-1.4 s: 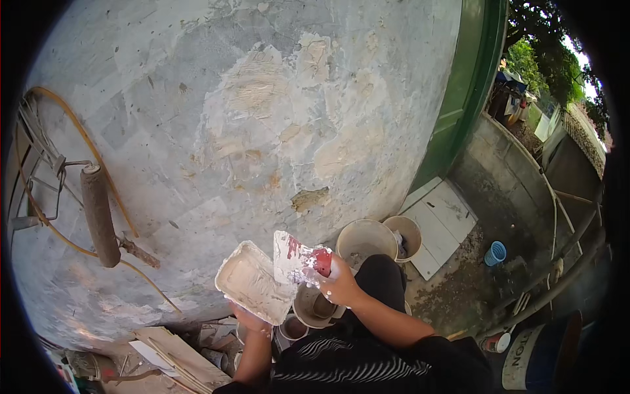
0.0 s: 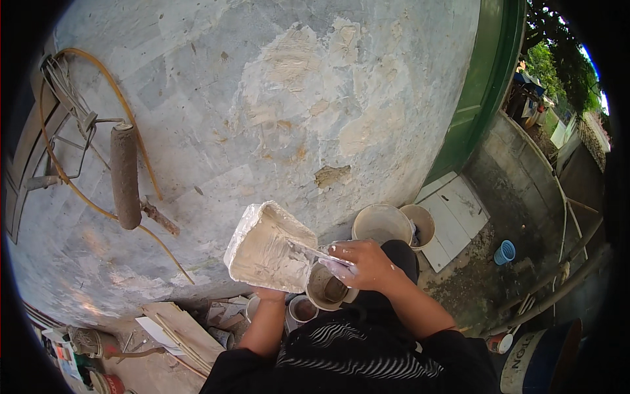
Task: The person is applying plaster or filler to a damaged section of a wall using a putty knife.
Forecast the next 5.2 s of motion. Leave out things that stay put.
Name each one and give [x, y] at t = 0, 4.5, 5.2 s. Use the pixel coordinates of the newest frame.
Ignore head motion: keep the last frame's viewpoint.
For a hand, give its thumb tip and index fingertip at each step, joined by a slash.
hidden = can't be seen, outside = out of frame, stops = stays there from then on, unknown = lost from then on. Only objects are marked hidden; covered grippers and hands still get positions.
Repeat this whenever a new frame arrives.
red putty knife: [317, 254] [311, 233] [281, 270]
left hand: [236, 272]/[253, 240] [244, 268]/[256, 243] [255, 263]/[266, 246]
right hand: [331, 265]/[329, 256] [323, 242]/[316, 237] [287, 285]/[286, 273]

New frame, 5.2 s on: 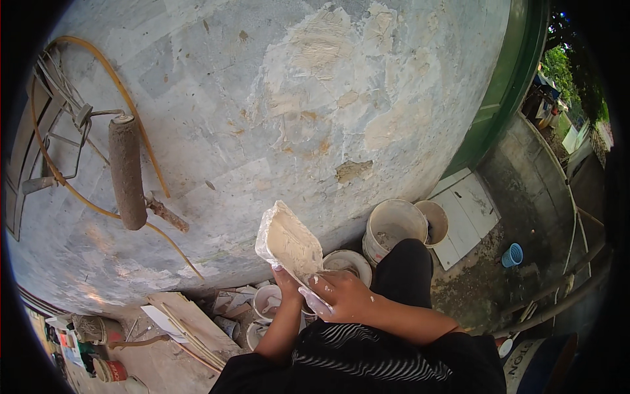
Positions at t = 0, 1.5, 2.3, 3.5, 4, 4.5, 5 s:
rectangular plaster tray: [289, 243] hidden hidden [275, 260] [267, 265] stops
red putty knife: [303, 280] [315, 253] [315, 256] [369, 188] [360, 169] [359, 156] [364, 166]
right hand: [310, 295]/[309, 284] [319, 281]/[311, 273] [319, 272]/[310, 268] [375, 189]/[373, 189] [366, 167]/[361, 166] [366, 148]/[361, 148] [366, 165]/[365, 165]

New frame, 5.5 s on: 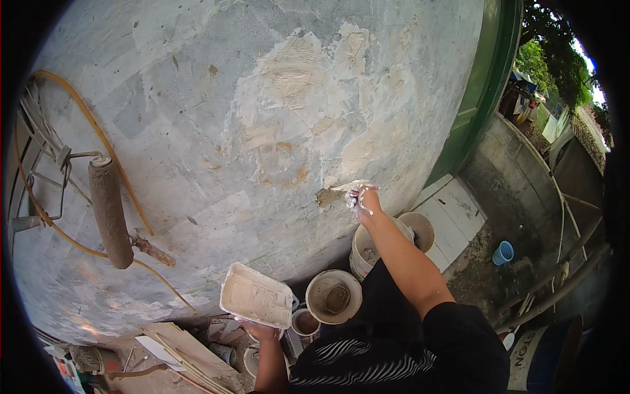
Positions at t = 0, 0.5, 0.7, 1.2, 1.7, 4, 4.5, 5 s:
red putty knife: [353, 188] [364, 185] [358, 190] [364, 188] [370, 196] [365, 202] [374, 206] [361, 206]
right hand: [357, 186]/[355, 187] [369, 188]/[366, 184] [359, 193]/[356, 189] [364, 191]/[361, 188] [369, 198]/[367, 195] [361, 205]/[358, 205] [365, 207]/[361, 206] [360, 207]/[356, 206]

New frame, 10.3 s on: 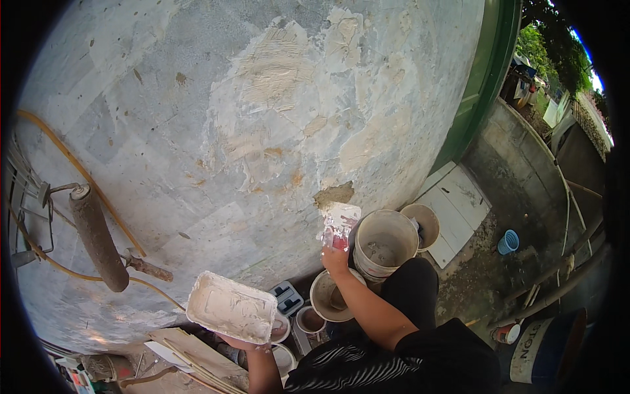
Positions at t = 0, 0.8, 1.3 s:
red putty knife: [341, 223] [326, 216] [317, 215]
right hand: [328, 233]/[328, 233] [321, 231]/[323, 229] [315, 234]/[315, 236]

